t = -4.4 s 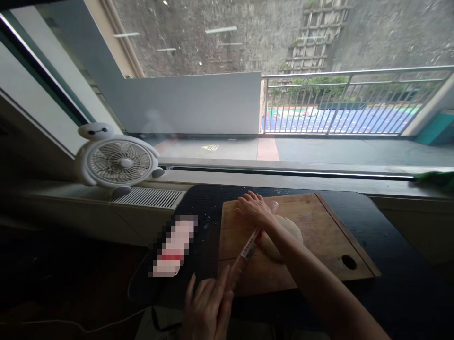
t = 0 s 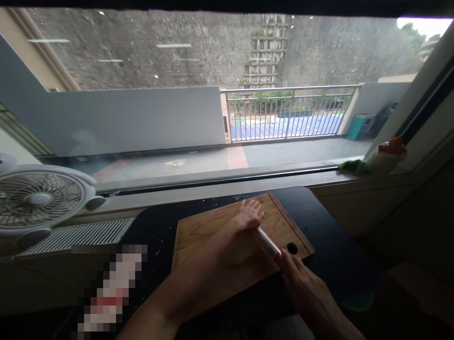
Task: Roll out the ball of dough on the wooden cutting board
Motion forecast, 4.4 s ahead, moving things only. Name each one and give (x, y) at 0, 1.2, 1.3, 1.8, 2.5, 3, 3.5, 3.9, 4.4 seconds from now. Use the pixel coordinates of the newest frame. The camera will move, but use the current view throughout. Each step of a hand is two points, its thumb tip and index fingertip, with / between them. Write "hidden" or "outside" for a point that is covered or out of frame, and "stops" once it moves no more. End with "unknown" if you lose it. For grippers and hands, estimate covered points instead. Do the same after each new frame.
wooden rolling pin with red and white label: (267, 242) (266, 253) (263, 253) (266, 252) (266, 253) (272, 240) (224, 228) (221, 230) (218, 231)
right hand: (289, 276)/(280, 252) (292, 290)/(282, 262) (290, 292)/(281, 264) (290, 289)/(282, 264) (294, 289)/(288, 264) (298, 267)/(293, 250) (245, 217)/(243, 218) (239, 208)/(238, 206) (234, 213)/(235, 208)

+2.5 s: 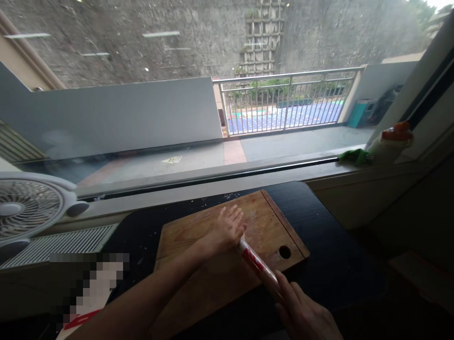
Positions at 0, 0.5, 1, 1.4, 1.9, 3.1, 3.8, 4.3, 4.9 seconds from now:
wooden rolling pin with red and white label: (255, 261) (262, 245) (208, 235) (206, 236) (203, 237) (189, 253) (178, 268) (180, 295) (178, 295)
left hand: (246, 226)/(245, 214) (256, 210)/(252, 202) (190, 246)/(191, 236) (186, 253)/(187, 236) (182, 253)/(186, 235) (172, 292)/(175, 269) (164, 310)/(165, 283) outside/(150, 327) outside/(139, 334)
right hand: (283, 302)/(277, 273) (288, 277)/(283, 257) (231, 221)/(230, 221) (227, 210)/(227, 207) (221, 216)/(224, 210) (182, 228)/(189, 219) (176, 243)/(179, 233) (187, 230)/(186, 222) (181, 226)/(184, 219)

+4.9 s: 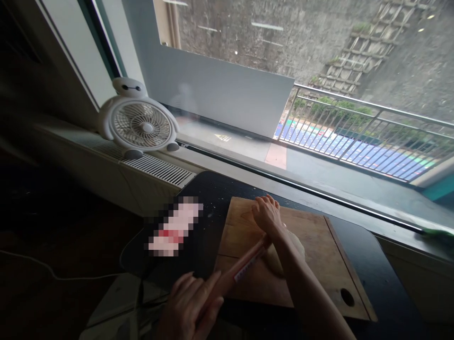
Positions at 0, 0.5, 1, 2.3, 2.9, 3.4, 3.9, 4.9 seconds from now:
wooden rolling pin with red and white label: (245, 263) (235, 253) (238, 257) (242, 260) (246, 263) (250, 260) (251, 267) (265, 290)
left hand: (216, 302)/(221, 275) (210, 275)/(213, 252) (211, 279)/(215, 257) (216, 279)/(219, 259) (219, 278)/(224, 260) (222, 276)/(229, 256) (226, 283)/(232, 263) (234, 324)/(244, 292)
right hand: (255, 206)/(255, 200) (259, 210)/(258, 203) (260, 211)/(259, 205) (270, 231)/(270, 219) (276, 240)/(275, 227) (276, 230)/(278, 217) (281, 237)/(281, 223) (307, 262)/(300, 244)

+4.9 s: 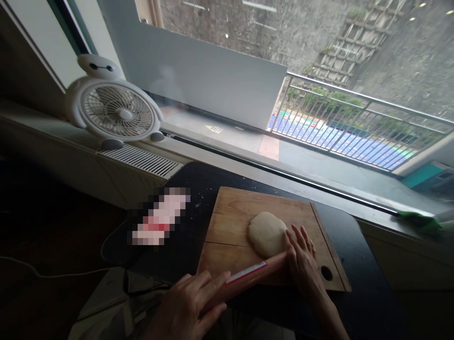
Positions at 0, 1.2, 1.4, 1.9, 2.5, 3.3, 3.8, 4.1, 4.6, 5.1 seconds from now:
wooden rolling pin with red and white label: (250, 272) (253, 274) (252, 267) (254, 274) (250, 266) (257, 264) (246, 246) (259, 284) (242, 250) (245, 229)
left hand: (219, 304)/(229, 275) (229, 307)/(238, 277) (234, 294)/(242, 272) (227, 297)/(231, 271) (220, 284)/(225, 261) (235, 296)/(244, 269) (233, 258)/(240, 244) (218, 316)/(229, 265) (217, 254)/(221, 242) (220, 204)/(218, 203)
right hand: (291, 244)/(285, 228) (293, 242)/(290, 228) (277, 217)/(276, 206) (290, 235)/(287, 222) (289, 235)/(287, 222) (279, 213)/(275, 205) (273, 212)/(265, 203) (295, 250)/(286, 232) (293, 236)/(282, 220) (283, 232)/(279, 221)

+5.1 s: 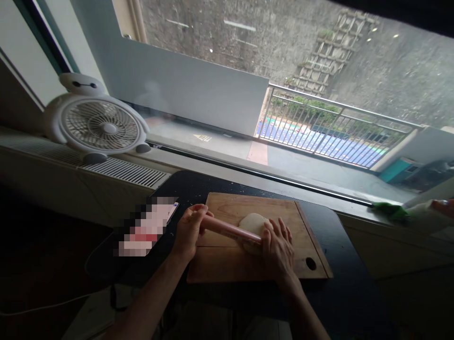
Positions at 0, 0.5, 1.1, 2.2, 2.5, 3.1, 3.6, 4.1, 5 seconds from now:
wooden rolling pin with red and white label: (233, 231) (239, 222) (242, 215) (237, 238) (233, 241) (234, 245) (265, 244) (273, 249) (276, 248)
left hand: (207, 209)/(206, 208) (219, 202)/(217, 204) (226, 205)/(226, 205) (213, 260)/(212, 250) (217, 272)/(219, 259) (222, 294)/(230, 271) (270, 275)/(282, 272) unknown
right hand: (269, 231)/(265, 221) (273, 222)/(269, 215) (273, 207)/(271, 201) (259, 203)/(254, 201) (241, 197)/(239, 191) (240, 196)/(240, 188) (275, 271)/(266, 251) (293, 282)/(282, 252) (308, 273)/(298, 257)

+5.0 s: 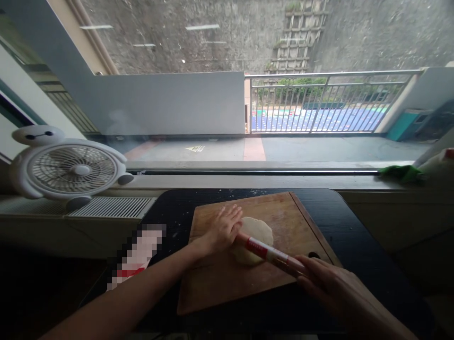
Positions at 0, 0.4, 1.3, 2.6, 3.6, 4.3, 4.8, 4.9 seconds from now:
wooden rolling pin with red and white label: (268, 253) (270, 260) (276, 250) (273, 296) (293, 278) (291, 272) (298, 266) (294, 266)
left hand: (242, 223)/(245, 212) (233, 240)/(241, 225) (242, 223)/(244, 213) (261, 247)/(264, 228) (286, 218)/(284, 207) (284, 218)/(284, 209) (291, 213)/(288, 207) (289, 213)/(287, 208)
right hand: (304, 278)/(292, 260) (316, 282)/(304, 261) (319, 272)/(309, 255) outside/(299, 316) (327, 333)/(319, 302) (325, 327)/(317, 295) (331, 317)/(324, 287) (330, 320)/(323, 290)

